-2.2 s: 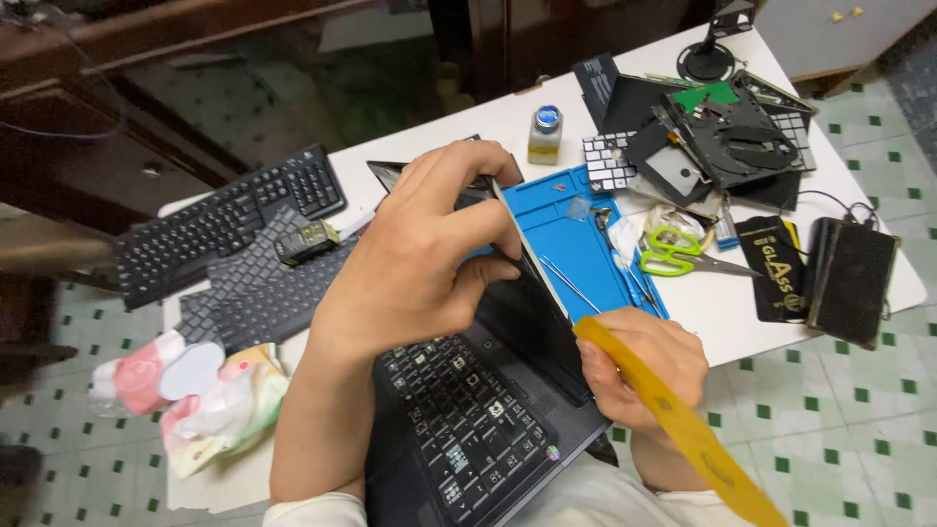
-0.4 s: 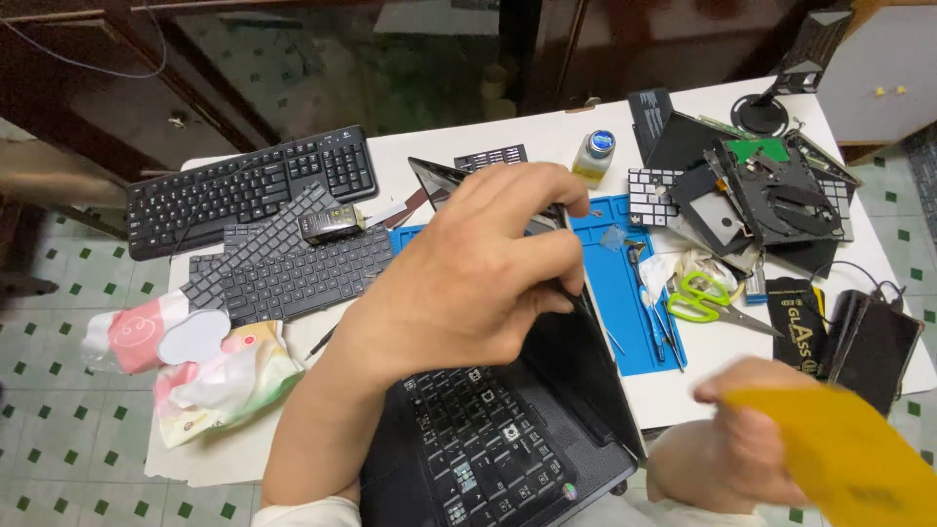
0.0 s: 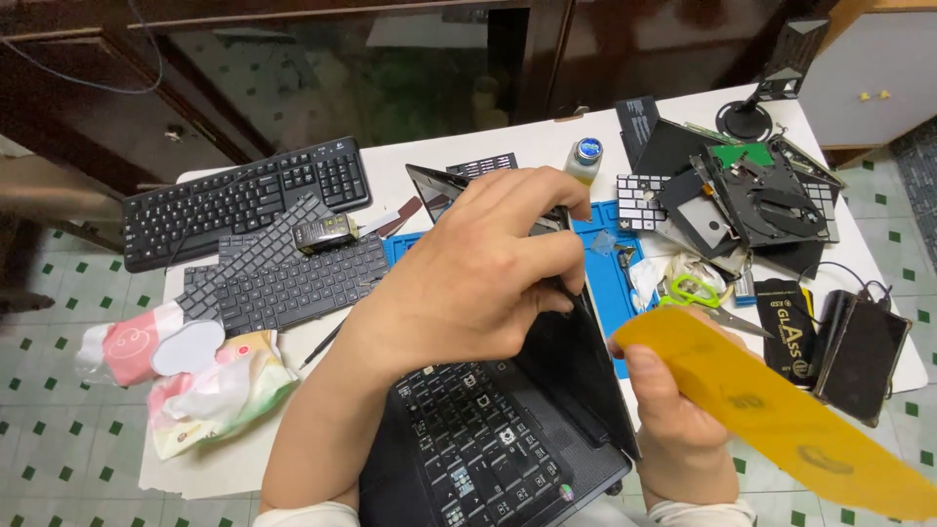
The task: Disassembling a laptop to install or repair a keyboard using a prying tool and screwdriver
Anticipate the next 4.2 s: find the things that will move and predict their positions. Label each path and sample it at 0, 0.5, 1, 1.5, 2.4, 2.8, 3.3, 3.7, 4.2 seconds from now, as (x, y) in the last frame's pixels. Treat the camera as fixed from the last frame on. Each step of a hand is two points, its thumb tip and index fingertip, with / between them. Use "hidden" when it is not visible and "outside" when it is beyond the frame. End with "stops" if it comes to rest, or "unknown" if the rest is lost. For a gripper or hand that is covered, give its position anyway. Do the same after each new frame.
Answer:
black laptop: (501, 392) (504, 387) (501, 384) (512, 384) (513, 395) (542, 371) (522, 399) (515, 412) (514, 416)
yellow plastic prying card: (769, 413) (743, 412) (677, 412) (672, 367) (623, 285) (635, 278) stops
thin metal pry tool: hidden hidden hidden hidden hidden hidden (608, 307) (758, 320) (741, 387)
left hand: (554, 291)/(563, 282) (560, 288)/(568, 284) (562, 290)/(566, 284) (575, 283)/(577, 291) (577, 299)/(545, 287) (577, 290)/(542, 286) (569, 296)/(541, 287) (565, 299)/(545, 292) (567, 299)/(552, 293)
right hand: (639, 346)/(682, 337) (626, 334)/(652, 332) (623, 340)/(630, 353) (638, 359)/(638, 375) (591, 324)/(602, 321) (590, 325)/(610, 318) (622, 324)/(623, 321) (695, 317)/(696, 310) (649, 348)/(675, 345)

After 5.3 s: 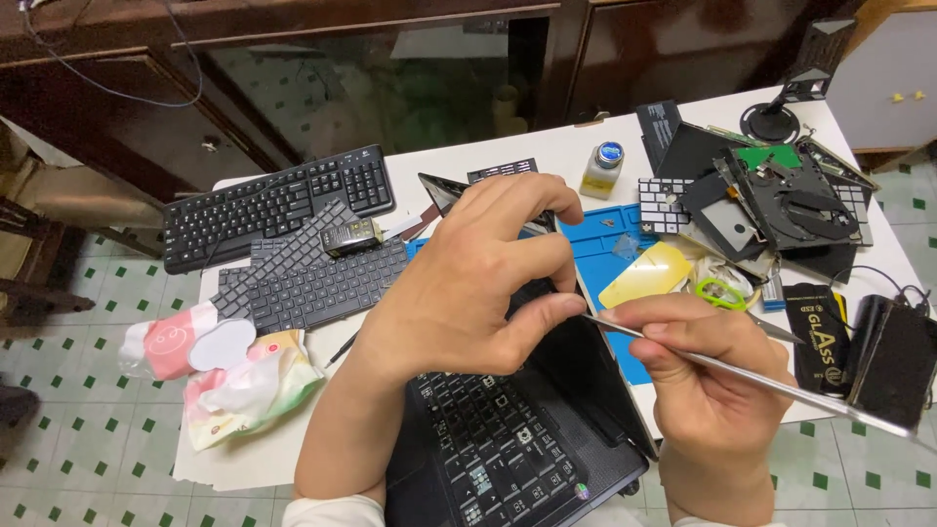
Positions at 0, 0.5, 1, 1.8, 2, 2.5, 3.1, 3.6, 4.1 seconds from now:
black laptop: (515, 395) (518, 393) (517, 390) (521, 391) (521, 385) (554, 369) (602, 341) (618, 356) (605, 348)
thin metal pry tool: (754, 376) (760, 410) (727, 420) (766, 398) (819, 365) (605, 307) hidden hidden hidden
left hand: (580, 301)/(555, 294) (583, 303)/(558, 295) (582, 297)/(557, 285) (579, 297)/(551, 288) (579, 293)/(550, 286) (594, 294)/(561, 289) (626, 292)/(580, 289) (625, 294)/(586, 292) (611, 288)/(572, 291)
right hand: (632, 335)/(658, 341) (643, 343)/(665, 349) (647, 362)/(666, 358) (648, 352)/(671, 352) (747, 340)/(748, 334) (610, 325)/(619, 329) (629, 321)/(633, 322) (658, 296)/(662, 278) (629, 158)/(629, 134)

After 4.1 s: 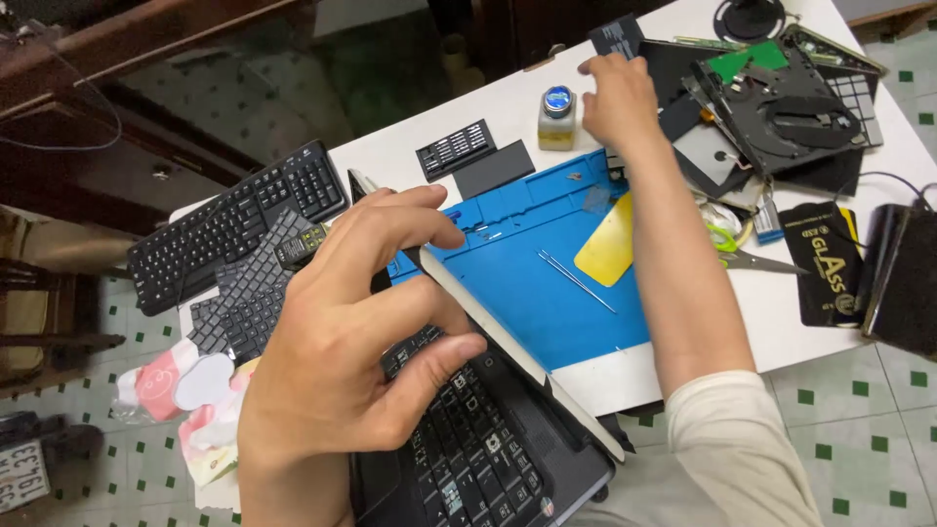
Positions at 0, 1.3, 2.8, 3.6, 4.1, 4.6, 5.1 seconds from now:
black laptop: (480, 407) (507, 376) (473, 397) (485, 392) (483, 381) (475, 379) (464, 378)
yellow plastic prying card: (609, 244) (609, 244) (609, 244) (631, 223) (631, 230) (605, 200) (596, 199)
small dispenser bottle with blue cap: (556, 119) (558, 228) stops
left hand: (475, 336)/(447, 334) (458, 351)/(429, 362) (443, 358)/(421, 356) (453, 358)/(430, 356) (449, 351)/(429, 353) (445, 350)/(424, 353) (438, 348)/(419, 357)
right hand: (585, 99)/(581, 70) (564, 250)/(544, 211) (562, 192)/(547, 173) (635, 217)/(644, 227) (614, 245)/(631, 237) (574, 225)/(590, 211) (572, 225)/(589, 214)

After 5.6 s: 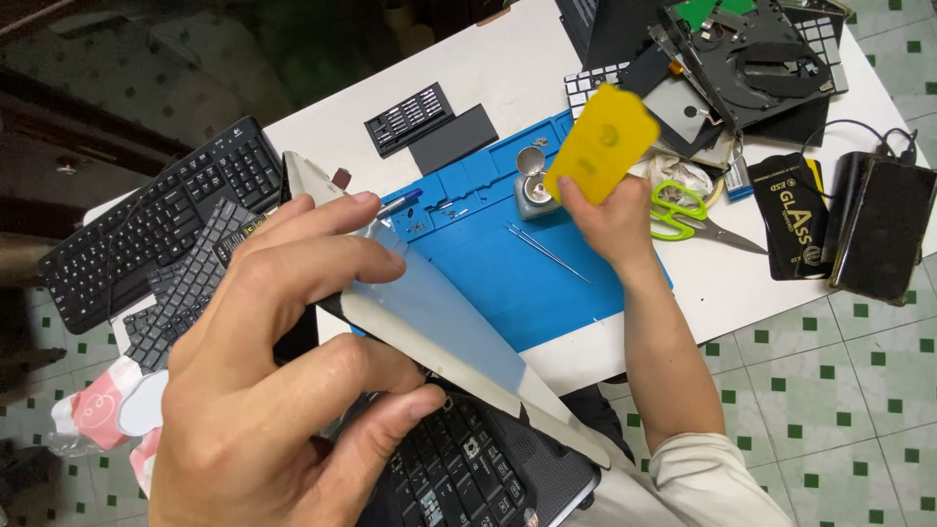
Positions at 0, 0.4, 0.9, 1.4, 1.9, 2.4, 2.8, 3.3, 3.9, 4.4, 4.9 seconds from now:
black laptop: (463, 413) (463, 415) (422, 497) (435, 515) (422, 521) (408, 520) (415, 511) (424, 496) (419, 490) stops
yellow plastic prying card: (602, 145) (587, 152) hidden hidden hidden hidden hidden hidden outside outside outside
left hand: (428, 387)/(398, 387) (424, 386)/(398, 380) (450, 373)/(416, 359) (477, 356)/(449, 349) (478, 363)/(449, 355) (468, 359)/(449, 346) (502, 361)/(478, 357) (522, 358)/(493, 350) (513, 355)/(481, 338) (515, 352)/(479, 333) (525, 352)/(486, 335)
right hand: (559, 182)/(575, 166) (554, 189)/(566, 172) (629, 184)/(659, 142) (615, 322)/(744, 224) (605, 333)/(709, 227) (569, 322)/(622, 289) (601, 319)/(647, 276) (616, 374)/(680, 390) (639, 362)/(782, 378) (613, 378)/(660, 413) (621, 373)/(659, 410)

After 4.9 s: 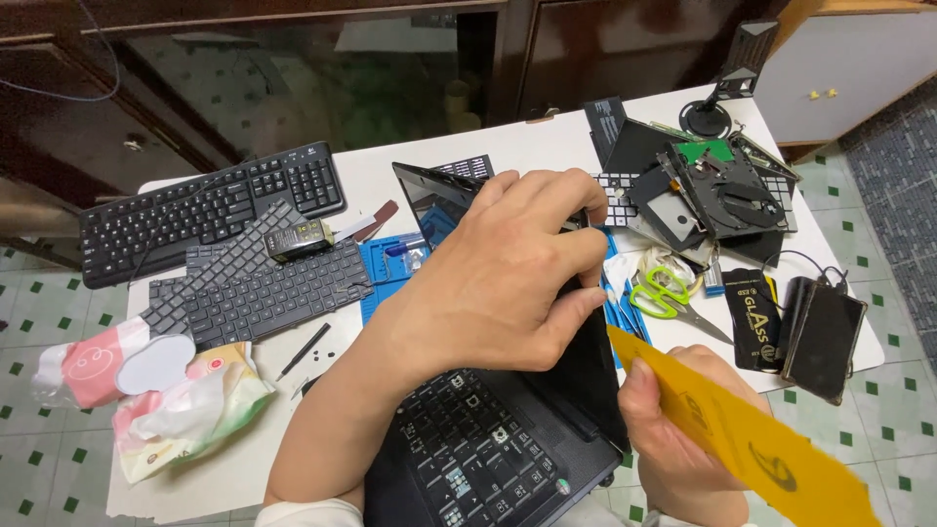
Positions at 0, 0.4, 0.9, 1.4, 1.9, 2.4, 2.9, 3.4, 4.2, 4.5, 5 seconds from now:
black laptop: (501, 395) (548, 363) (583, 327) (582, 325) (581, 324) (565, 336) (515, 367) (503, 374) (503, 381) (493, 388) (485, 388)
yellow plastic prying card: (744, 442) (681, 231) (613, 223) (610, 222) (581, 226) (583, 222) (763, 264) (774, 362) (765, 404) (744, 410) (732, 426)
left hand: (596, 306)/(575, 286) (587, 293)/(559, 283) (577, 271)/(542, 276) (573, 273)/(540, 277) (572, 269)/(539, 273) (567, 271)/(539, 273) (571, 276)/(552, 261) (593, 284)/(574, 267) (593, 286)/(576, 276) stops
right hand: (643, 359)/(665, 397) (635, 248)/(647, 238) (582, 246)/(592, 243) (582, 243)/(592, 240) (578, 246)/(583, 232) (577, 245)/(585, 229) (685, 275)/(727, 242) (678, 337)/(788, 319) (660, 342)/(753, 356) (650, 340)/(714, 351) (645, 349)/(659, 367)

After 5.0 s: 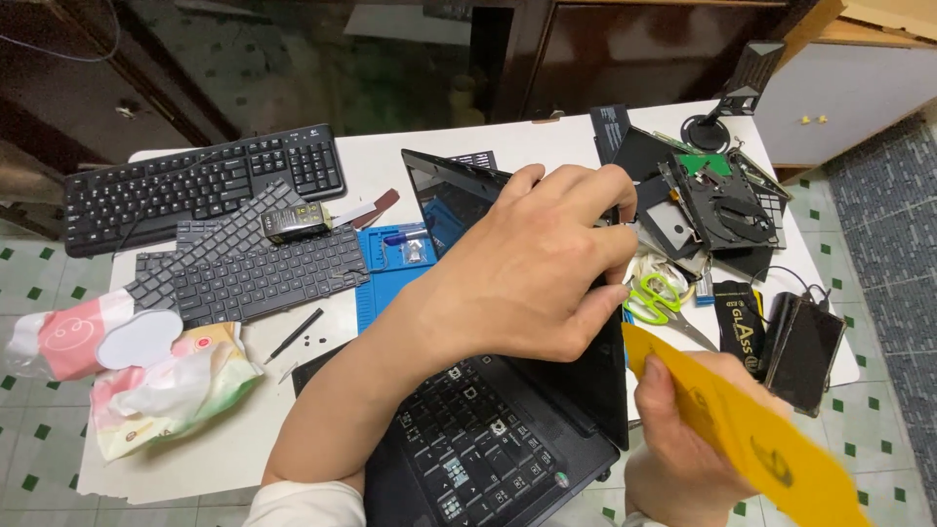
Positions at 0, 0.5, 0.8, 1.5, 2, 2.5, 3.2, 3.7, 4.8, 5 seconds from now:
black laptop: (501, 386) (496, 374) (504, 369) (519, 372) (525, 375) (532, 381) (527, 374) (530, 378) (511, 372) (508, 370)
yellow plastic prying card: (739, 436) (766, 446) (794, 396) (787, 404) (788, 377) (784, 368) (792, 379) (801, 390) (739, 443) (740, 423)
left hand: (617, 293)/(597, 282) (621, 291)/(602, 276) (621, 287)/(608, 268) (618, 295)/(604, 270) (633, 306)/(617, 280) (639, 310)/(624, 287) (626, 298)/(619, 276) (622, 301)/(614, 291) (601, 284)/(587, 270) (596, 278)/(583, 262)
right hand: (657, 357)/(667, 375) (669, 370)/(703, 379) (651, 348)/(696, 353) (646, 343)/(716, 359) (644, 336)/(704, 326) (657, 358)/(747, 333) (642, 338)/(685, 321) (648, 340)/(710, 338) (635, 340)/(642, 344) (636, 331)/(671, 345)

